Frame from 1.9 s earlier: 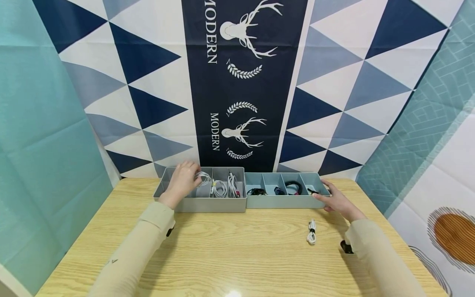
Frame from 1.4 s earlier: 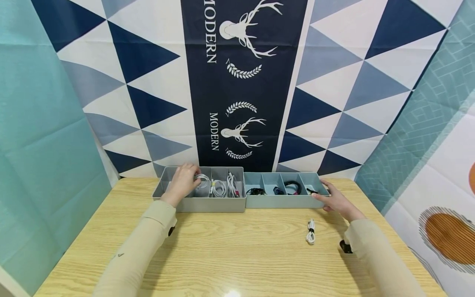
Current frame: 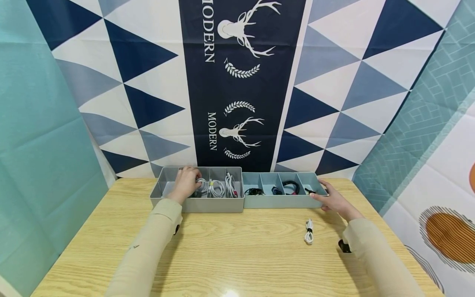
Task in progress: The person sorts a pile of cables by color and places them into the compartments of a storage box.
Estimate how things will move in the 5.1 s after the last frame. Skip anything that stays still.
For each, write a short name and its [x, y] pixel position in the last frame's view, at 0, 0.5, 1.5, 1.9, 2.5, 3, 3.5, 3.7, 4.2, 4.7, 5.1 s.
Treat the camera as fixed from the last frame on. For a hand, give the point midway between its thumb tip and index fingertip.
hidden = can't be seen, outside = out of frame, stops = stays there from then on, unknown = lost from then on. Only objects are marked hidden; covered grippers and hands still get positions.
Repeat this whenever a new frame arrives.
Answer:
left hand: [208, 181] [208, 182] [207, 179] [209, 178] [212, 175] [218, 177] [224, 183] [228, 185] [242, 190] [256, 197] [266, 202]

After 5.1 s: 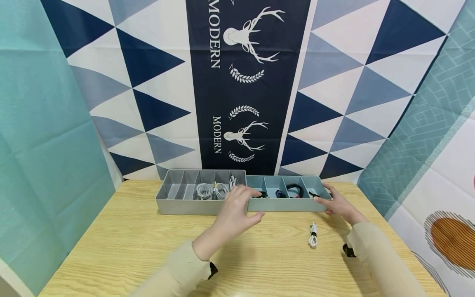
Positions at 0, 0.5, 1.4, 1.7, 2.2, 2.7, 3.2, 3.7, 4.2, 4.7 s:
left hand: [270, 204] [282, 215] [305, 225] [310, 227] [318, 229] [322, 232] [323, 237] [324, 240] [313, 240] [312, 240]

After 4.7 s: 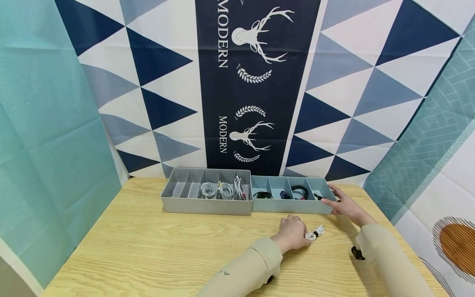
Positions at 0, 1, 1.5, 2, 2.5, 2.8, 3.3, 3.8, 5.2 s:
white cable with black strap: [315, 234] [309, 235] [300, 234] [293, 232] [290, 231] [290, 228] [289, 224] [284, 219] [261, 193]
left hand: [316, 242] [311, 236] [305, 234] [301, 232] [298, 231] [297, 227] [294, 223] [288, 217] [265, 191]

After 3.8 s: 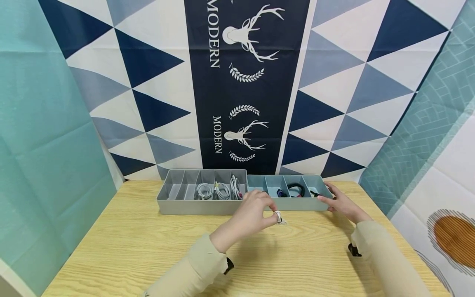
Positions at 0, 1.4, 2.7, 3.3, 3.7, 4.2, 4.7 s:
white cable with black strap: [279, 218] [255, 192] [221, 187] [205, 185] [193, 186] [186, 187] [183, 188]
left hand: [284, 215] [259, 190] [225, 185] [209, 184] [198, 185] [191, 186] [188, 187]

